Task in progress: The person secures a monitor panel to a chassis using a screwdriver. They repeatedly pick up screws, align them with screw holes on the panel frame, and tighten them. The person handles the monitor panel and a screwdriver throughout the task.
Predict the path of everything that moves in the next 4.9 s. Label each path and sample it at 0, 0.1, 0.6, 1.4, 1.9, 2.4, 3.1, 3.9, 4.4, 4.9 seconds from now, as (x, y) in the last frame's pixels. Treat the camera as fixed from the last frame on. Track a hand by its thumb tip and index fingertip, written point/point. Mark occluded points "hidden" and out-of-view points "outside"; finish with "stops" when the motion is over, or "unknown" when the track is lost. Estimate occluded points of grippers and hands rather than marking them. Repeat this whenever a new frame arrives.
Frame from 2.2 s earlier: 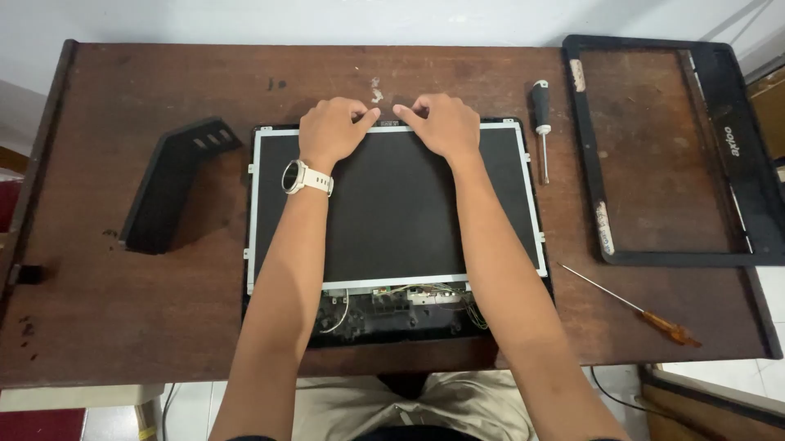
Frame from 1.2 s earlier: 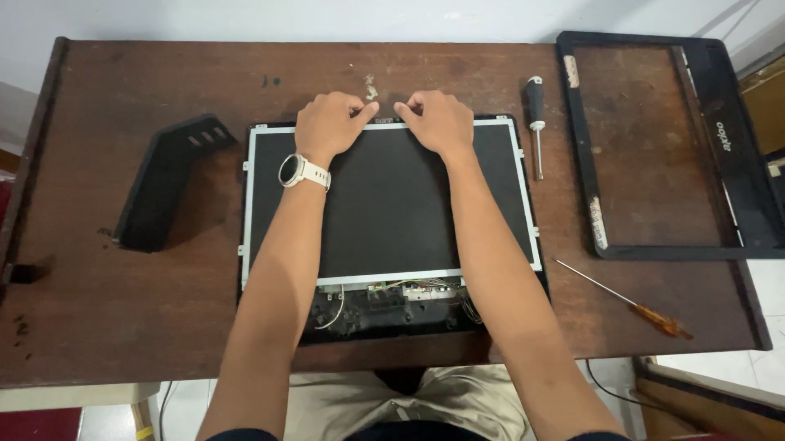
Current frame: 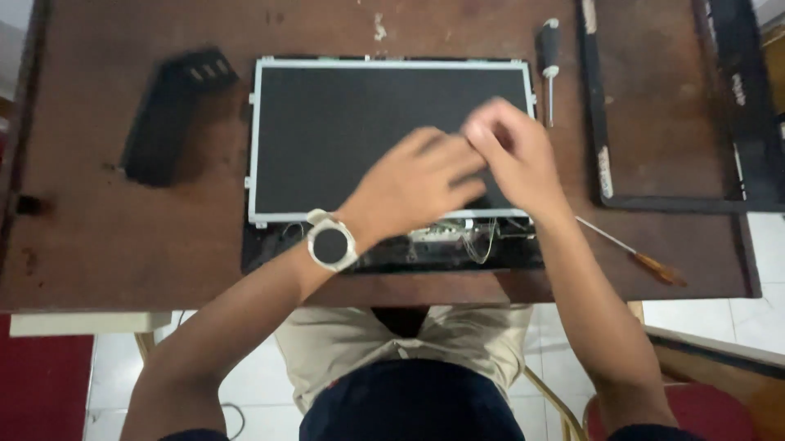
orange-handled screwdriver: (630, 251) (630, 251) (636, 248) (662, 264) (633, 241) (602, 216) (616, 199) (608, 209) (603, 214) (571, 286)
left hand: (472, 173)/(464, 190) (495, 222)/(488, 239) (494, 272)/(485, 264) (486, 252)/(488, 242) (256, 231)/(240, 205) (233, 224)/(250, 207) (235, 234)/(233, 199) (39, 262)/(24, 258) (54, 233)/(57, 239) (407, 262)/(394, 254)
right hand: (470, 125)/(472, 139) (495, 190)/(505, 191) (630, 232)/(637, 232) (690, 239)/(654, 267) (531, 272)/(537, 225) (576, 234)/(582, 221) (593, 226)/(610, 200) unknown

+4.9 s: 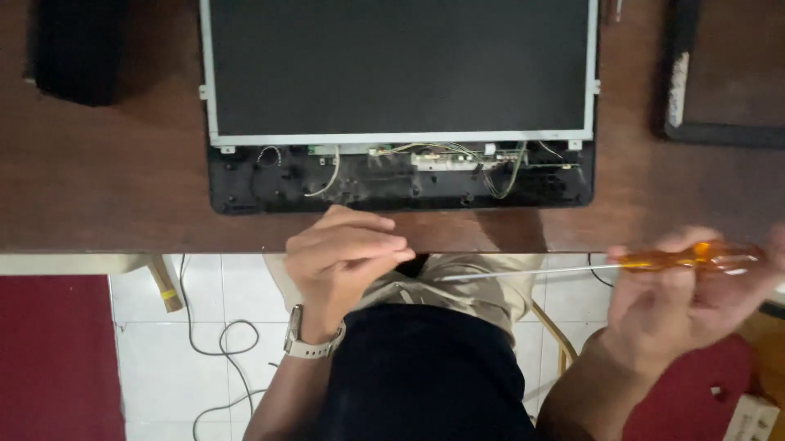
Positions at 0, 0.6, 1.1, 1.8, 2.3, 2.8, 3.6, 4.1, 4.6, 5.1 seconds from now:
orange-handled screwdriver: (613, 266) (601, 257) (604, 260) (603, 267) (601, 266) (773, 203) outside outside (764, 36) (724, 57)
small black screw: hidden (430, 262) (431, 261) (434, 260) (429, 259) (549, 188) (616, 114) hidden hidden hidden
left hand: (416, 250)/(399, 247) (437, 269)/(419, 258) (437, 266)/(421, 259) (438, 258)/(427, 256) (443, 260)/(429, 250) (538, 211)/(545, 192) (422, 214)/(456, 169) (634, 136)/(650, 80) (688, 93)/(676, 89) (650, 98)/(650, 106)
right hand: (679, 261)/(751, 249) (661, 255)/(758, 235) (655, 255)/(755, 237) (663, 252)/(765, 243) (655, 243)/(746, 240) outside/(784, 199) outside outside outside (765, 27)/outside

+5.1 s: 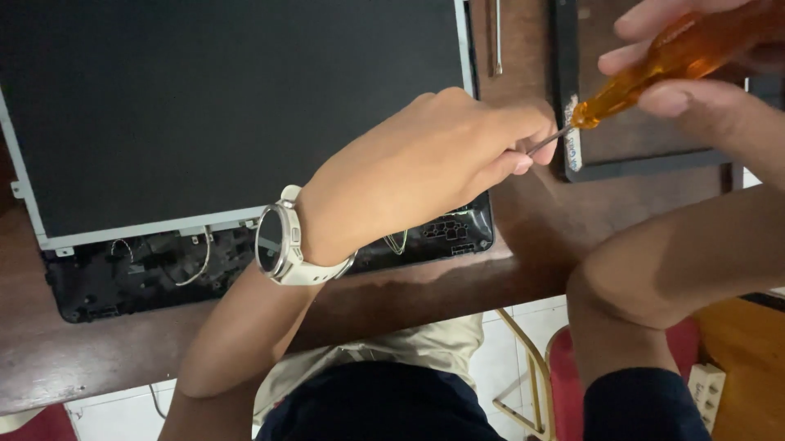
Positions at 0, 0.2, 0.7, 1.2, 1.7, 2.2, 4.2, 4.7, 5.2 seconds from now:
orange-handled screwdriver: (595, 110) (590, 110) (582, 110) (581, 110) (580, 110) (585, 116) (596, 166) (582, 173) (595, 173)
left hand: (523, 160)/(524, 169) (517, 161)/(521, 170) (509, 161)/(516, 166) (509, 160)/(515, 168) (507, 164)/(514, 166) (506, 159)/(515, 169) (566, 199)/(535, 173) (559, 195)/(546, 180) (564, 191)/(562, 189)
right hand: (633, 77)/(628, 35) (622, 87)/(617, 34) (622, 94)/(616, 45) (630, 89)/(617, 42) (634, 88)/(616, 63) (640, 92)/(624, 41) (621, 196)/(635, 97) unknown

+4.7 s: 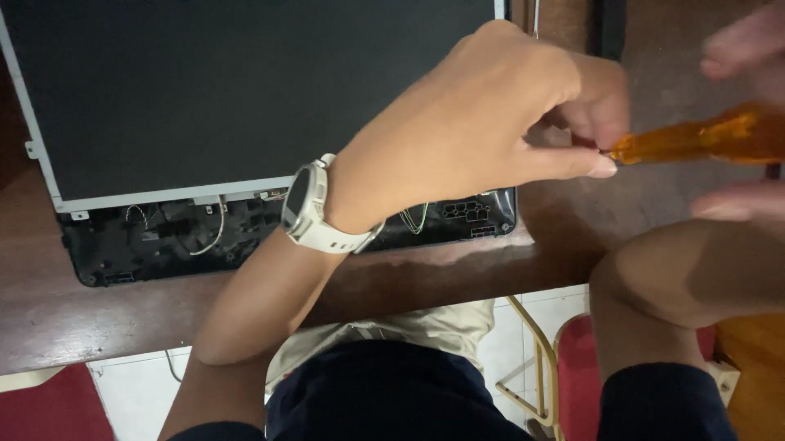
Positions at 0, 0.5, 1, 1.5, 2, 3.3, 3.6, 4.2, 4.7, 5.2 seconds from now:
orange-handled screwdriver: (644, 147) (660, 148) (672, 137) (675, 130) (669, 142) (608, 193) (601, 199) outside outside outside
small black screw: hidden hidden hidden hidden hidden outside outside (97, 402) (305, 431) (314, 417)
left hand: (614, 170)/(601, 154) (622, 166)/(618, 164) (640, 171)/(629, 155) (624, 174)/(622, 161) (637, 174)/(604, 179) outside outside (263, 439)/(226, 409) outside/(276, 412) (327, 430)/(286, 410)

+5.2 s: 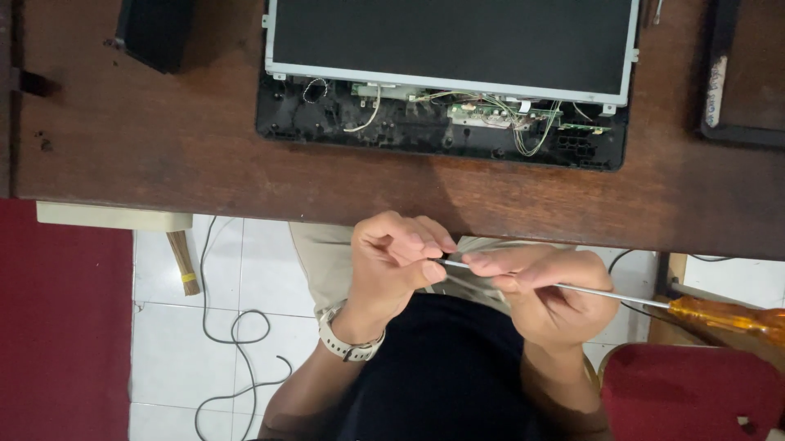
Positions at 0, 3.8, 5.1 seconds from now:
right hand: (495, 276)/(519, 279) (261, 68)/(268, 52) (270, 62)/(279, 62)

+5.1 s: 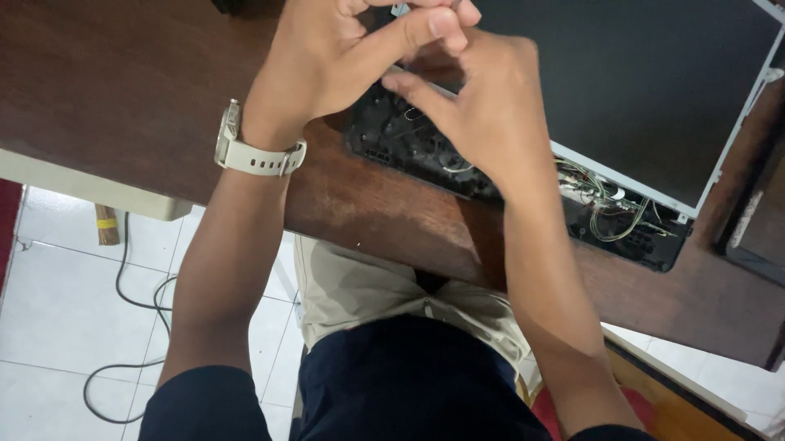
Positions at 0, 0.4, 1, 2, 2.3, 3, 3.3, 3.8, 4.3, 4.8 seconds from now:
orange-handled screwdriver: hidden (468, 9) hidden (691, 209) (701, 219) (756, 360) (769, 402) (773, 411) (773, 411) (774, 419)
small black screw: hidden hidden hidden outside outside (450, 304) (538, 339) (554, 340) stops
right hand: (397, 64)/(412, 70) (396, 57)/(425, 71) (406, 51)/(422, 60) (608, 179)/(605, 187) (614, 183)/(613, 193) (596, 324)/(611, 298) (593, 351)/(639, 336) (601, 348)/(645, 333) (603, 350)/(647, 334) (605, 353)/(650, 338)

